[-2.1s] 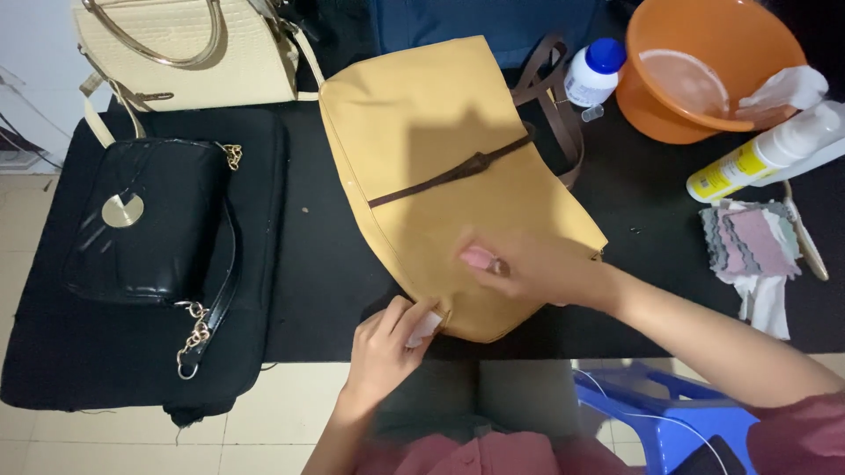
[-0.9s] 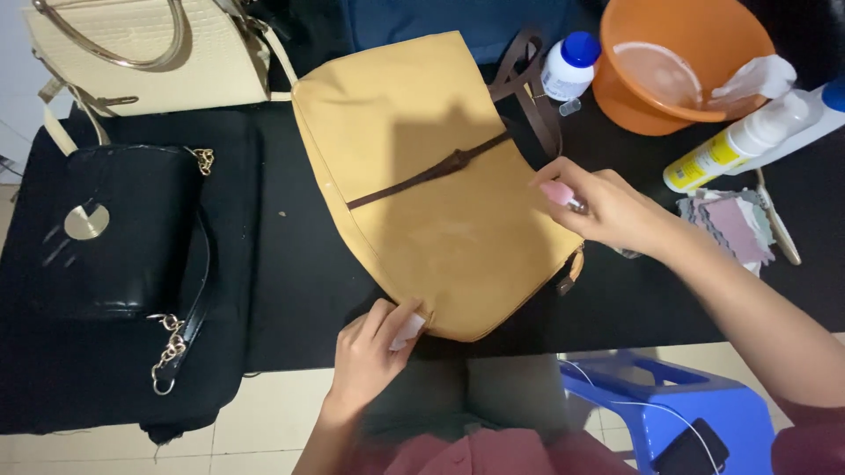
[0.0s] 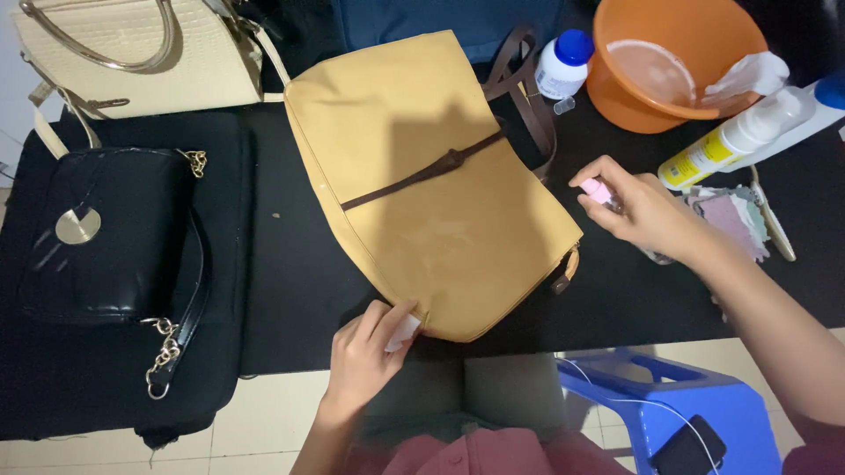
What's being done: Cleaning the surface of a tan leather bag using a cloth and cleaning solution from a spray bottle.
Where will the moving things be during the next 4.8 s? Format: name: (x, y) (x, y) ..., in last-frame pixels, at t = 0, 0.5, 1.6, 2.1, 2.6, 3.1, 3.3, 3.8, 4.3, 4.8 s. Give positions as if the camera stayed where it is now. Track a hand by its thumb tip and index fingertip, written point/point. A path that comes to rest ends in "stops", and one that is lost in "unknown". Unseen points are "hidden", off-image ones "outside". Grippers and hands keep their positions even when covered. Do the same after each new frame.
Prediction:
clear spray bottle with pink nozzle: (618, 212) (631, 229) (512, 297) (554, 287) (595, 255) (623, 237) (624, 230) (669, 161) (656, 166) (656, 166)
small white wiping cloth: (403, 332) (402, 332) (400, 330) (400, 332) (402, 329) (402, 331) (402, 330) (395, 334) (341, 312) (448, 294)
left hand: (398, 329)/(410, 305) (403, 324)/(410, 305) (408, 321)/(406, 304) (407, 322)/(409, 303) (406, 325)/(407, 307) (401, 325)/(410, 305) (403, 324)/(409, 307) (428, 345)/(398, 306) (338, 312)/(350, 283) (437, 273)/(426, 247)
right hand: (582, 205)/(579, 187) (594, 195)/(597, 167) (494, 293)/(491, 299) (531, 298)/(505, 266) (561, 260)/(548, 233) (597, 242)/(583, 201) (599, 236)/(590, 200) (671, 147)/(724, 125) (677, 187)/(742, 149) (483, 287)/(446, 271)

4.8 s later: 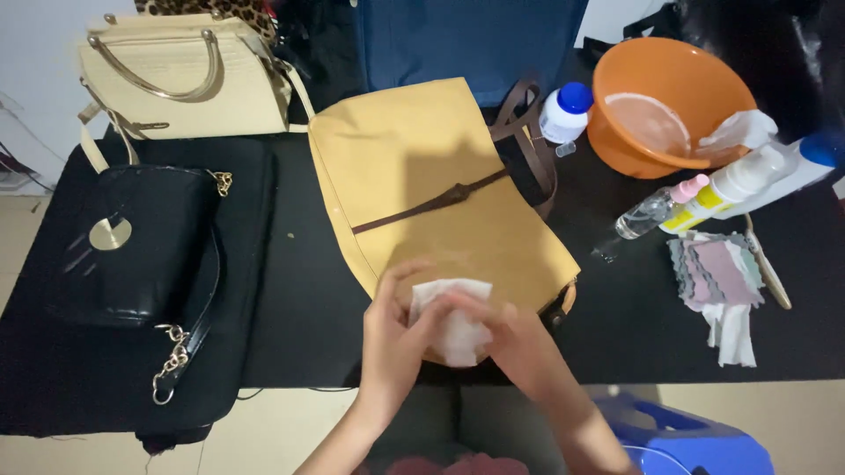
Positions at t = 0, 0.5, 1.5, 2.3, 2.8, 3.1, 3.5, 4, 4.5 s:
small white wiping cloth: (452, 317) (354, 225) (427, 209) (454, 219) (501, 188) (470, 259) (450, 260) (499, 263) (522, 245)
left hand: (442, 295)/(433, 270) (354, 270)/(350, 263) (358, 273)/(345, 253) (359, 274)/(340, 250) (360, 277)/(335, 247) (361, 278)/(332, 248) (362, 276)/(334, 245) (362, 276)/(338, 249) (427, 355)/(410, 310)
right hand: (485, 312)/(450, 295) (381, 243)/(378, 220) (422, 263)/(410, 211) (414, 247)/(444, 210) (463, 237)/(473, 199) (477, 288)/(456, 256) (441, 313)/(439, 258) (483, 311)/(483, 273) (491, 296)/(501, 260)

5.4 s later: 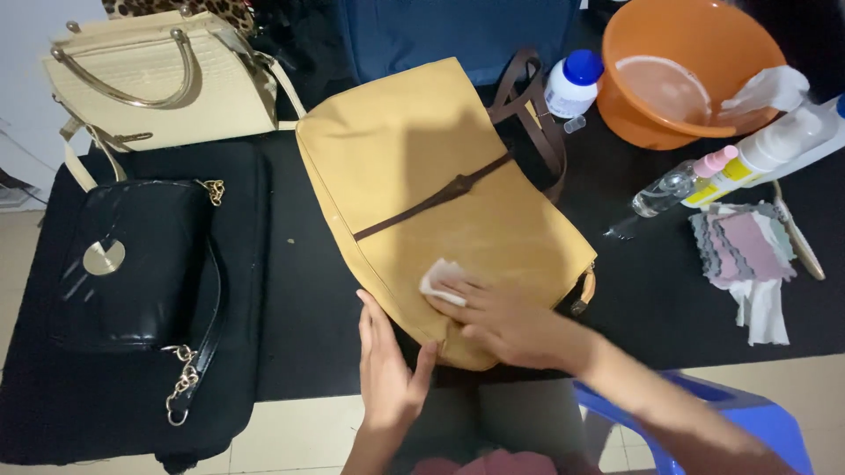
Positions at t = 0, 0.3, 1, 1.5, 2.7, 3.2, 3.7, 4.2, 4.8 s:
small white wiping cloth: (445, 282) (442, 226) (426, 300) (507, 334) (427, 263) (490, 193) (464, 224) (434, 253) (426, 242)
right hand: (458, 326)/(425, 293) (441, 284)/(423, 236) (454, 321)/(408, 310) (532, 403)/(492, 343) (435, 315)/(434, 300) (455, 223)/(475, 186) (438, 265)/(426, 254) (422, 286)/(423, 241) (429, 264)/(435, 276)

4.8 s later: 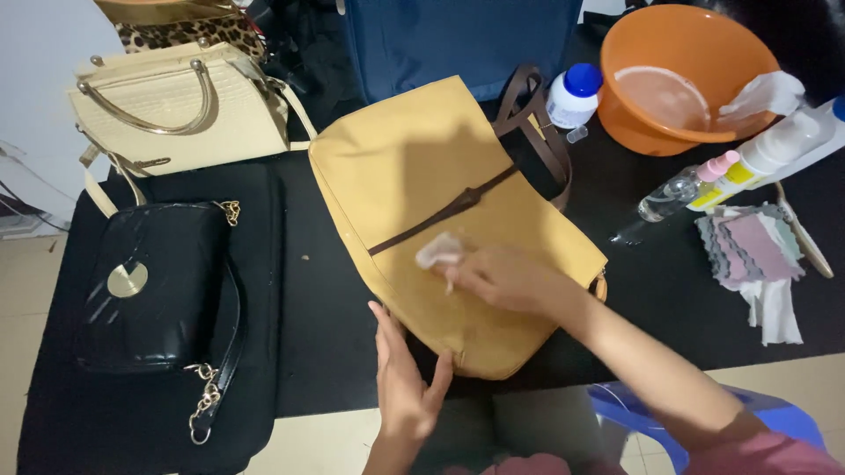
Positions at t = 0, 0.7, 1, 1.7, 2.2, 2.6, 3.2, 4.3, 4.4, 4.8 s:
small white wiping cloth: (441, 253) (394, 262) (465, 266) (414, 262) (424, 280) (398, 256) (516, 200) (390, 259) (399, 273) (392, 271)
left hand: (445, 350)/(369, 303) (447, 351)/(371, 304) (469, 363)/(371, 308) stops
right hand: (446, 275)/(450, 287) (415, 302)/(428, 309) (476, 297)/(462, 299) (421, 321)/(396, 278) (433, 330)/(405, 304) (400, 312)/(384, 279) (491, 256)/(499, 224) (403, 299)/(370, 268) (410, 305)/(378, 278) (404, 315)/(374, 290)

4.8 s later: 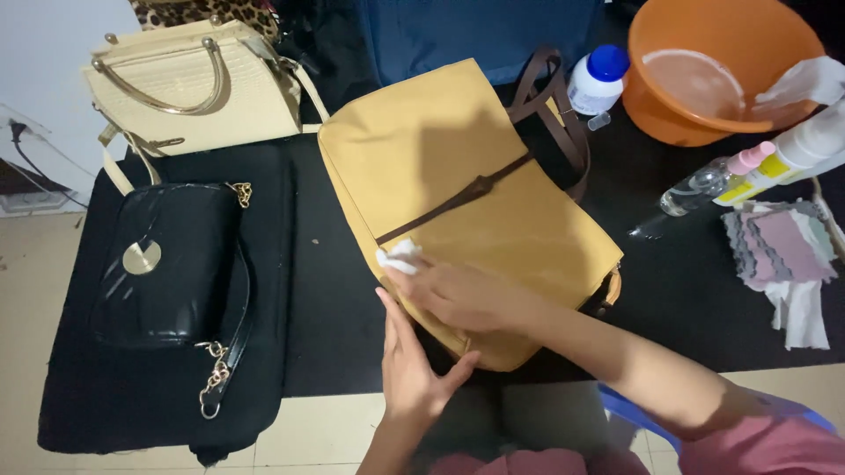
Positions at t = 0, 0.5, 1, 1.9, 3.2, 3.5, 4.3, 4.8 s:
small white wiping cloth: (400, 257) (430, 287) (415, 272) (433, 262) (438, 217) (422, 269) (499, 207) (510, 192)
right hand: (411, 302)/(382, 276) (433, 333)/(404, 296) (416, 318)/(390, 279) (447, 301)/(412, 275) (428, 266)/(416, 237) (440, 301)/(405, 270) (445, 224)/(451, 199) (444, 192)/(495, 176)

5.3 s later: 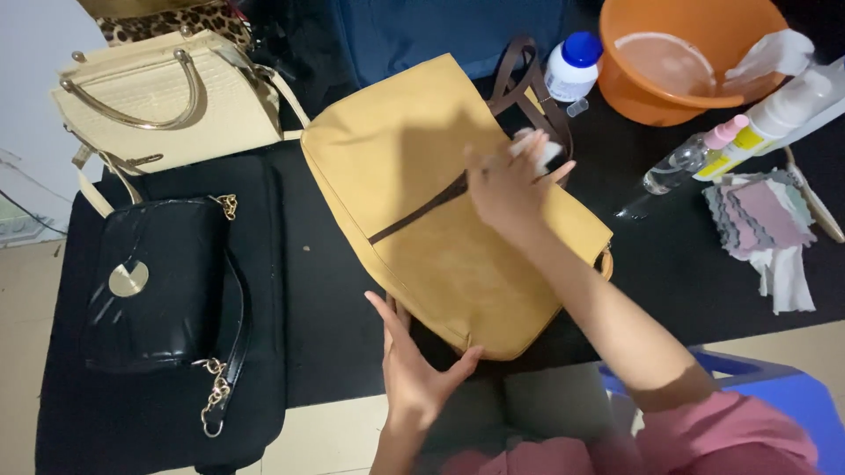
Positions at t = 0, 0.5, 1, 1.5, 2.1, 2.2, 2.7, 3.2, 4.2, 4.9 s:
small white wiping cloth: (533, 150) (514, 163) (498, 183) (479, 202) (442, 229) (411, 268) (500, 312) (444, 258) (512, 282) (515, 260)
right hand: (468, 156)/(514, 143) (455, 178)/(471, 172) (448, 212)/(458, 198) (448, 239)/(463, 214) (451, 269)/(444, 270) (426, 296)/(416, 295) (512, 329)/(475, 318) (457, 284)/(440, 274) (538, 305)/(523, 277) (512, 300)/(492, 265)

